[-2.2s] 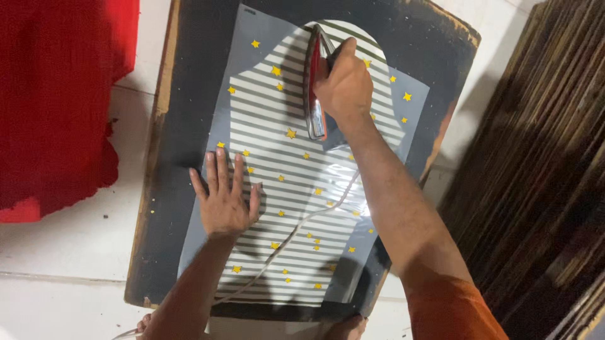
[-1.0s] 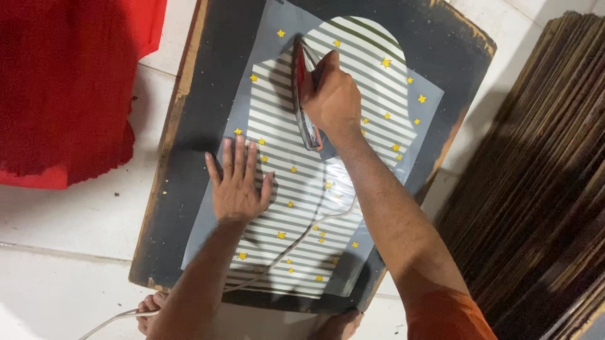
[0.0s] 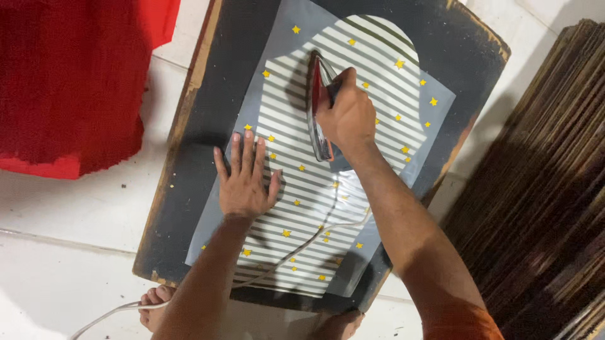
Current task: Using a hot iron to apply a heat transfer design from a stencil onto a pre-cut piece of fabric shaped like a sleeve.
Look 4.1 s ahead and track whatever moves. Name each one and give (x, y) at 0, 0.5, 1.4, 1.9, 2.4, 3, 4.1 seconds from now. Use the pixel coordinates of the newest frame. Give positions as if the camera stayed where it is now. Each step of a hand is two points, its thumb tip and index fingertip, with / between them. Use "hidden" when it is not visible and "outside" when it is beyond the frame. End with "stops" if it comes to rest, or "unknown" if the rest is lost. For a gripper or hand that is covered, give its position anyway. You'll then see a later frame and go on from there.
electric iron: (324, 109) (291, 116) (272, 138) (268, 146) (253, 177) (273, 167) (385, 203)
left hand: (279, 176)/(263, 143) (277, 174)/(260, 141) (233, 181)/(232, 153) (211, 190)/(205, 163) (188, 185)/(195, 164) (236, 189)/(237, 164) (239, 188)/(237, 164)
right hand: (324, 95)/(338, 90) (293, 114)/(305, 101) (270, 127)/(294, 107) (269, 133)/(283, 126) (254, 167)/(267, 163) (251, 170)/(264, 162) (386, 193)/(396, 188)

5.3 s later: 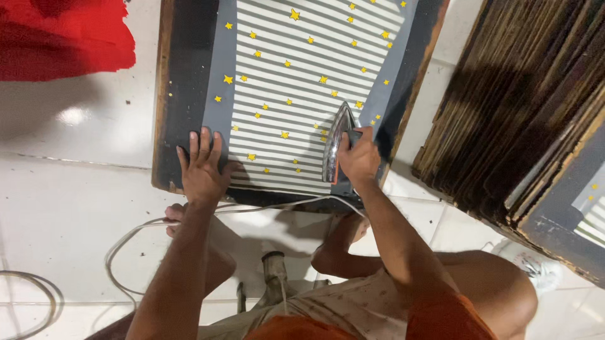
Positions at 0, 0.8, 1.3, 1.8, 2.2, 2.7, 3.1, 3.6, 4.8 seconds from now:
electric iron: (341, 146) (287, 158) (329, 159) (168, 171) (20, 132) (7, 115) stops
black board with worn edges: (295, 85) (295, 85) (295, 85) (295, 85) (295, 85) (304, 66) (304, 69) outside outside
striped fabric sleeve piece: (302, 83) (302, 83) (302, 83) (302, 83) (302, 83) (304, 65) (297, 62) outside (602, 162)
translucent transfer sheet with yellow stars: (301, 85) (301, 85) (301, 85) (301, 85) (301, 85) (304, 70) (302, 63) outside (603, 134)
black board with red mark: hidden hidden hidden hidden hidden hidden hidden (308, 66) (267, 29)
striped fabric sleeve piece: hidden hidden hidden hidden hidden hidden hidden (307, 56) (272, 28)
left hand: (236, 169)/(219, 139) (212, 197)/(181, 161) (260, 192)/(259, 191) (164, 225)/(172, 232) (17, 175)/(18, 177) (171, 162)/(157, 154) (121, 106)/(117, 133) (379, 54)/(377, 62) (161, 145)/(113, 137)
right hand: (345, 140)/(356, 137) (281, 166)/(291, 155) (332, 168)/(349, 161) (265, 226)/(269, 212) (347, 210)/(378, 196) (386, 185)/(379, 193) (422, 201)/(418, 195) outside (389, 207)/(386, 194)

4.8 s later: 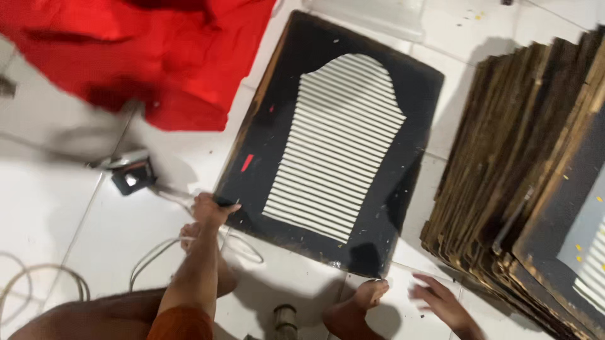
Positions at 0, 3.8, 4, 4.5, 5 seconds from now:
black board with red mark: (331, 146) (319, 161) stops
striped fabric sleeve piece: (334, 146) (326, 159) stops
translucent transfer sheet with yellow stars: hidden outside outside (258, 255) (246, 135)
right hand: (419, 291)/(416, 281) (195, 223)/(185, 218) (326, 199)/(325, 179) (422, 227)/(500, 174) (377, 187)/(380, 175)

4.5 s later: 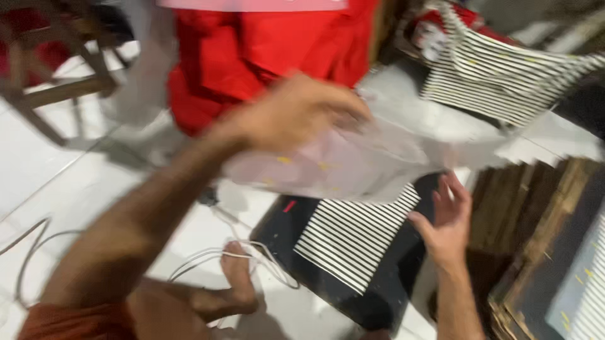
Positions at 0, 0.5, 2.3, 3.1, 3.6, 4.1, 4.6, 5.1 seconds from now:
translucent transfer sheet with yellow stars: (350, 161) (306, 163) (319, 175) (355, 204) stops
right hand: (412, 217)/(452, 186) (386, 209)/(388, 202) (403, 165)/(392, 166) (388, 234)/(398, 237) (374, 256)/(386, 246) (372, 283)/(383, 273) (365, 288)/(379, 275) (366, 288)/(380, 276)

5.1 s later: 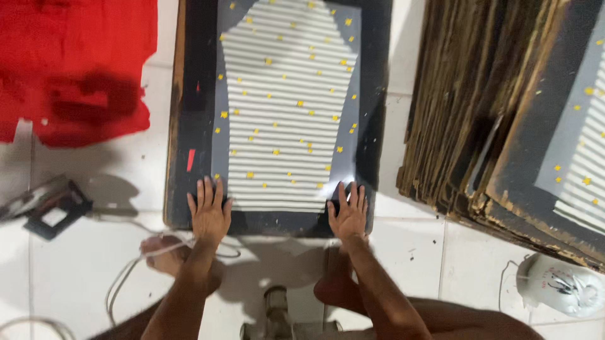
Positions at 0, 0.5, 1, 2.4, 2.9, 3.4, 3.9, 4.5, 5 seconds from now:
translucent transfer sheet with yellow stars: (285, 106) (284, 126) (284, 123) (284, 109) (283, 107) (282, 111) (280, 118) stops
left hand: (232, 203)/(221, 182) (229, 214)/(223, 195) (229, 217)/(221, 198) (229, 219)/(216, 199) stops
right hand: (330, 208)/(342, 188) (329, 223)/(339, 201) (330, 227)/(339, 206) (327, 231)/(336, 207) stops

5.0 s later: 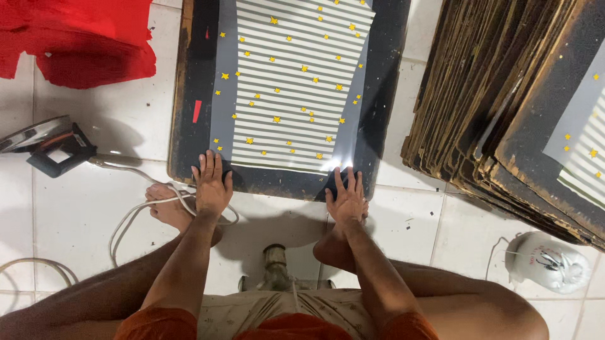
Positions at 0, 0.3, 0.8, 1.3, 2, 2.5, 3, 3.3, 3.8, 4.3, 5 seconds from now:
translucent transfer sheet with yellow stars: (288, 74) (291, 68) (291, 64) stops

